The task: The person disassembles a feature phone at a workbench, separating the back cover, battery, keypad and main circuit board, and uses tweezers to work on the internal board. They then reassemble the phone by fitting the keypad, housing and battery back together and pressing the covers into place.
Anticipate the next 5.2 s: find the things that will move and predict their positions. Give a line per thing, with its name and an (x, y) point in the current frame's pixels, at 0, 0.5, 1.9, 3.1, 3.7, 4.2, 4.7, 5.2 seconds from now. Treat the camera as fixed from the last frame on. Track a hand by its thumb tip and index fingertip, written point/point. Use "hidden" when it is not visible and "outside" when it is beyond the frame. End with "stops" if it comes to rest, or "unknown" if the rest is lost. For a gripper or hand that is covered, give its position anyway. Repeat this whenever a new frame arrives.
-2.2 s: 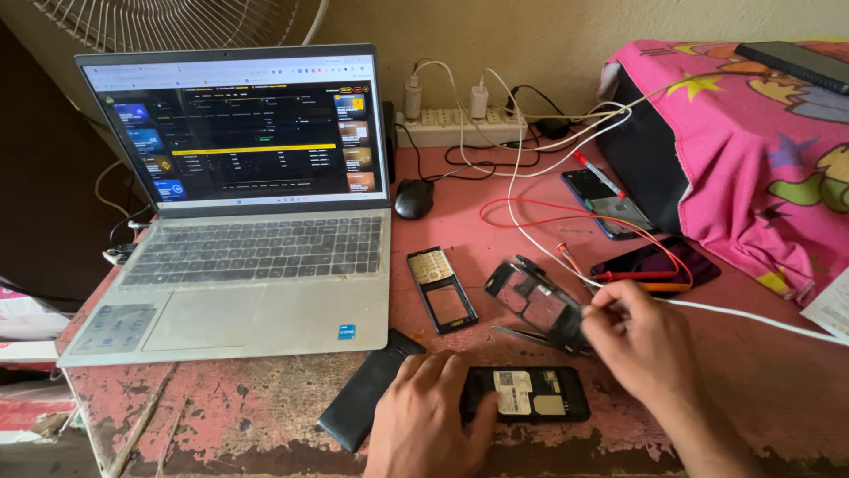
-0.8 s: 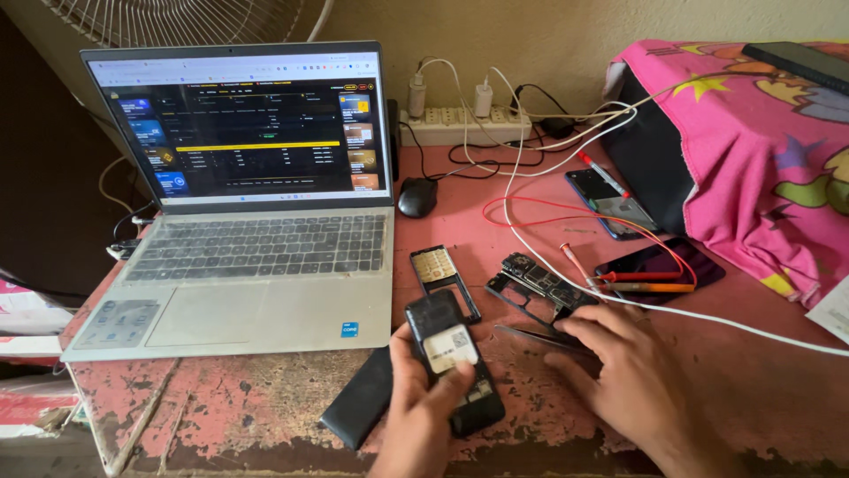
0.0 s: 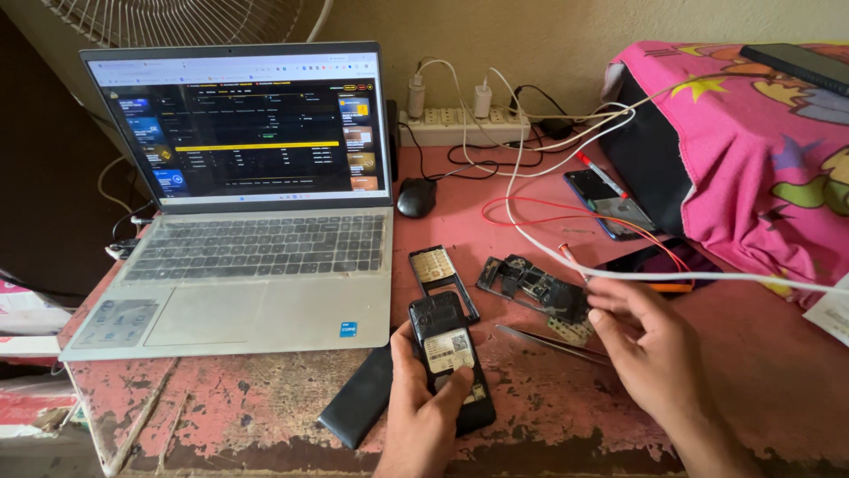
black keypad feature phone: (451, 362) (459, 365) (538, 416) (497, 361) (492, 381) (495, 389) (421, 350) (239, 405)
metal tweezers: (550, 344) (533, 341) (541, 358) stops
left hand: (467, 370)/(436, 313) (473, 386)/(449, 316) (514, 420)/(498, 353) (512, 417)/(475, 333) (509, 419)/(475, 331) (504, 427)/(488, 337) (429, 384)/(405, 314) (252, 437)/(246, 366)
right hand: (594, 314)/(595, 283) (547, 355)/(558, 337) (554, 347)/(556, 352) (547, 358)/(551, 317) (561, 328)/(564, 291) (556, 335)/(582, 310) (566, 336)/(574, 327) (552, 334)/(575, 304)

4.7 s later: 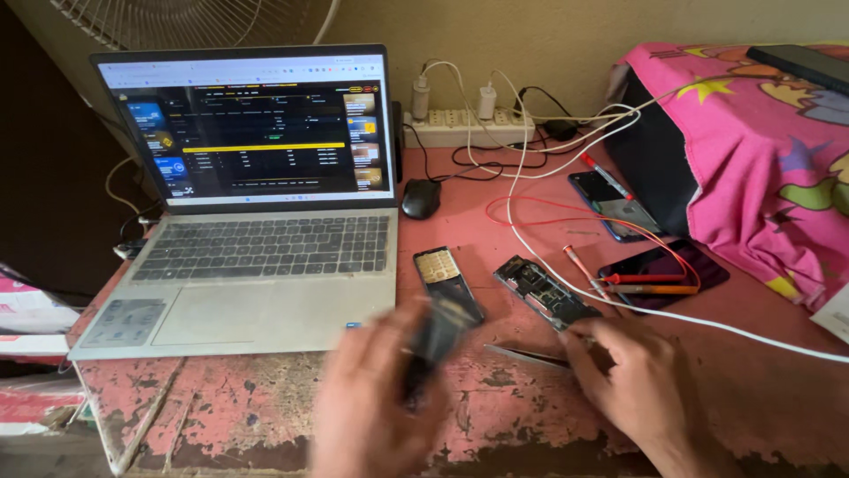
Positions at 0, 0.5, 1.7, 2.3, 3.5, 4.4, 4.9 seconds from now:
black keypad feature phone: (427, 351) (245, 404) (239, 414) stops
phone circuit board with screen: (547, 293) (543, 296) (554, 292) (519, 343) (528, 356) (538, 355) (538, 356)
black inner phone frame: hidden hidden (454, 354) (447, 343) (447, 342) (514, 354) (514, 358)
left hand: (434, 385)/(410, 315) (257, 436)/(251, 366) (445, 335)/(458, 319) (487, 347)/(460, 319) (488, 348)/(467, 323) (525, 392)/(507, 305) (530, 405)/(514, 304)
right hand: (571, 338)/(579, 329) (557, 336)/(579, 306) (571, 308)/(575, 287) (564, 340)/(537, 348) (555, 362)/(553, 334) (541, 384)/(552, 319) (540, 389)/(554, 321)

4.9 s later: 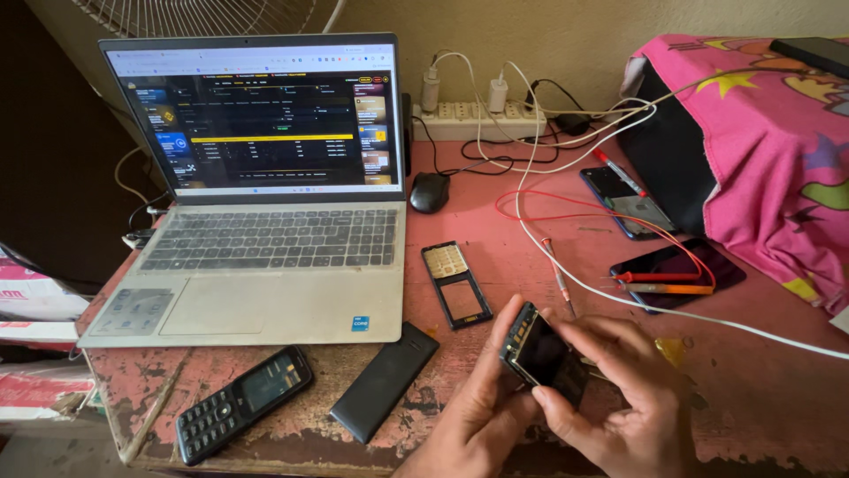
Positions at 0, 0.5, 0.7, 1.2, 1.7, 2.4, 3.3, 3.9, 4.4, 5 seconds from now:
phone circuit board with screen: (547, 355) (506, 348) (497, 340) (499, 336) (498, 343) (445, 358) (493, 340) (481, 334) stops
white keypad membrane: hidden hidden (583, 330) (583, 330) (583, 330) (583, 330) (555, 344) (549, 350) (563, 342) (520, 358)
left hand: (537, 403)/(522, 300) (492, 353)/(479, 303) (470, 341)/(462, 302) (476, 341)/(464, 306) (463, 358)/(462, 311) (407, 330)/(432, 307) (500, 368)/(456, 311) (493, 361)/(450, 307) (487, 382)/(444, 301) (505, 379)/(457, 299)
right hand: (547, 388)/(564, 319) (565, 374)/(568, 314) (569, 350)/(550, 361) (558, 366)/(550, 340) (554, 376)/(552, 357) (584, 340)/(608, 315) (564, 356)/(578, 321) (577, 361)/(561, 347) (565, 351)/(559, 333) (537, 373)/(542, 342)

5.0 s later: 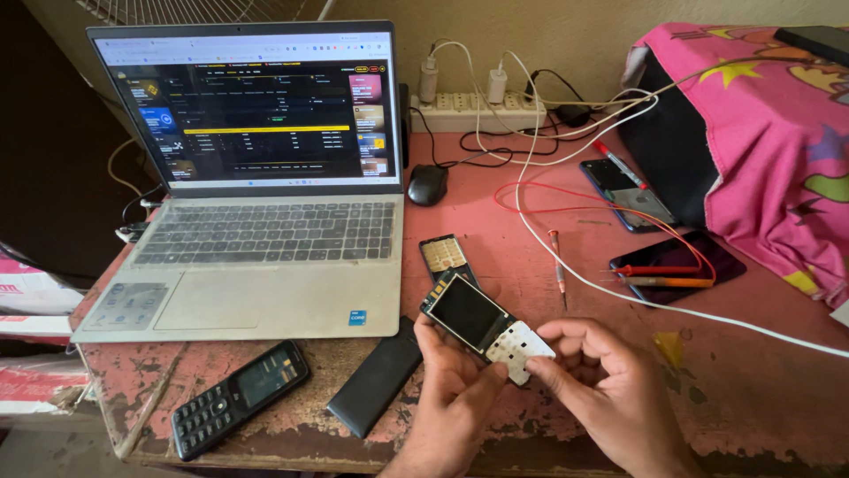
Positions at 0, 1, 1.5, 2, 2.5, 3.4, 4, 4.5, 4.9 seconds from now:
phone circuit board with screen: (483, 327) (483, 326) (483, 325) (483, 327) (485, 326) (489, 330) (481, 337) (460, 336) (430, 335)
phone front housing with keypad: (447, 260) (447, 260) (447, 260) (447, 260) (447, 260) (447, 260) (447, 260) (447, 260) (457, 277)
white keypad membrane: (519, 352) (518, 353) (517, 355) (519, 357) (519, 355) (521, 363) (510, 369) (491, 361) (461, 359)
left hand: (503, 372)/(455, 293) (503, 376)/(456, 289) (501, 378)/(453, 286) (505, 371)/(455, 287) (509, 375)/(454, 287) (506, 379)/(460, 285) (475, 332)/(474, 309) (464, 340)/(447, 295) (422, 345)/(412, 301)
right hand: (536, 367)/(541, 335) (546, 356)/(545, 335) (547, 355)/(544, 336) (550, 356)/(548, 339) (549, 356)/(548, 340) (553, 366)/(544, 348) (542, 370)/(532, 352) (520, 359)/(512, 344) (495, 330)/(482, 292)

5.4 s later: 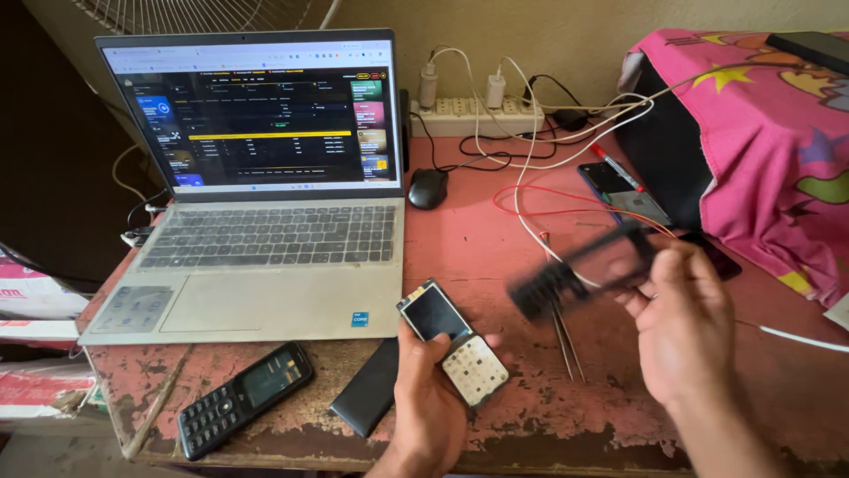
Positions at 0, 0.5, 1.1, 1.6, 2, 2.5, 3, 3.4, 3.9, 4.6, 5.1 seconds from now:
phone circuit board with screen: (451, 340) (499, 372) (463, 346) (472, 357) (473, 348) hidden hidden hidden hidden hidden (477, 325)
phone front housing with keypad: (584, 272) (568, 352) (524, 304) (524, 317) (511, 324) (473, 348) (463, 349) (459, 340) (461, 341) (457, 337) (475, 333)
white keypad membrane: (474, 370) (519, 421) (493, 388) (493, 405) (490, 383) hidden hidden hidden hidden hidden hidden
left hand: (438, 337)/(438, 299) (549, 391)/(503, 326) (499, 346)/(457, 302) (512, 358)/(476, 311) (436, 329)/(462, 304) (410, 322)/(471, 317) (444, 325)/(454, 306) (453, 327)/(454, 308) (456, 325)/(456, 316) (433, 321)/(442, 310) (464, 326)/(451, 304)
right hand: (672, 256)/(653, 253) (576, 288)/(564, 279) (568, 332)/(559, 307) (571, 338)/(544, 320) (571, 337)/(547, 314) (517, 367)/(504, 341) (508, 368)/(508, 339) (495, 411)/(504, 321) (507, 403)/(503, 321) (513, 380)/(516, 340) (537, 353)/(524, 330)

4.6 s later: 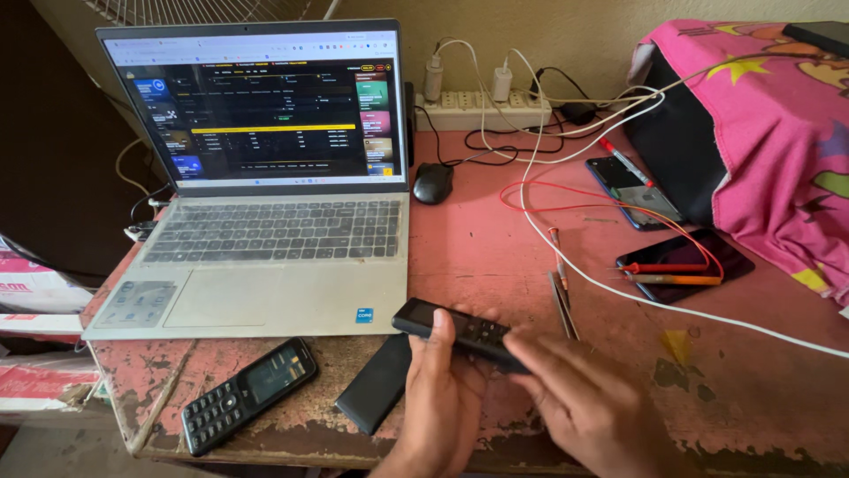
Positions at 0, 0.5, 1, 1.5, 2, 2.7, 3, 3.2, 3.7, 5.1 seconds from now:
phone circuit board with screen: hidden (483, 321) (484, 322) (483, 321) (501, 330) (510, 346) (516, 336) (519, 334) (553, 289) hidden
phone front housing with keypad: (464, 335) (483, 329) (484, 330) (483, 329) (499, 337) (510, 343) (516, 336) (519, 334) (553, 291) (519, 326)
black phone back cover: (378, 382) (378, 382) (378, 382) (378, 382) (378, 382) (378, 382) (378, 382) (378, 382) (400, 362) (524, 335)
left hand: (438, 318)/(447, 306) (469, 322)/(456, 300) (510, 353)/(462, 297) (508, 349)/(465, 302) (478, 329)/(478, 301) (459, 313)/(470, 289) (477, 326)/(470, 276) (483, 326)/(470, 268) (404, 396)/(356, 342) (454, 302)/(469, 280)
right hand: (520, 377)/(523, 338) (543, 350)/(530, 327) (544, 351)/(533, 335) (543, 355)/(540, 344) (538, 362)/(523, 343) (547, 374)/(547, 347) (540, 394)/(545, 339) (542, 387)/(548, 338) (593, 319)/(567, 297) (543, 369)/(542, 338)

